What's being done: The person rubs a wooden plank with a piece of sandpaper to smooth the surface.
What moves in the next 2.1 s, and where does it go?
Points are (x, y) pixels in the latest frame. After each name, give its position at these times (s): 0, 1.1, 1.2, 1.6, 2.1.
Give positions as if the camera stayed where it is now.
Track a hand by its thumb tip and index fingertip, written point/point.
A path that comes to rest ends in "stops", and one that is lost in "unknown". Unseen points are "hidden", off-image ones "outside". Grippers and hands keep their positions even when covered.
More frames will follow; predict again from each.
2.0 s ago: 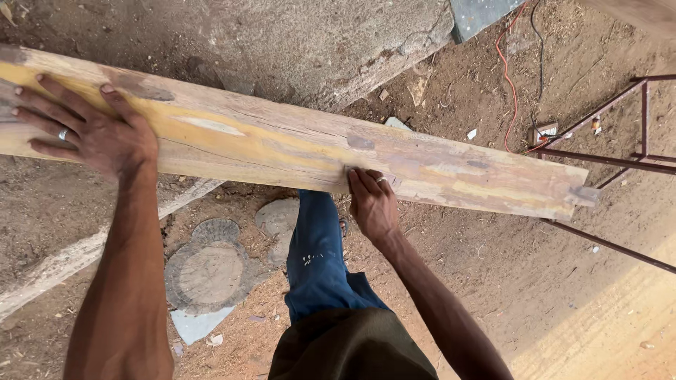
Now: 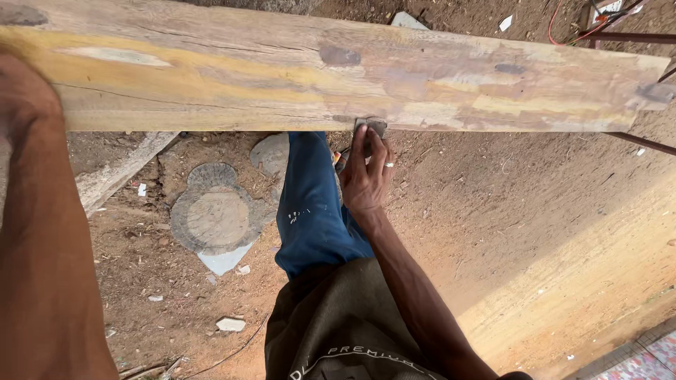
small piece of sandpaper: (370, 126) (345, 127) (340, 126) (339, 125) (308, 134)
right hand: (354, 158)/(362, 130) (352, 139)/(343, 123) (349, 149)/(339, 126) (341, 143)/(332, 127) (315, 149)/(305, 131)

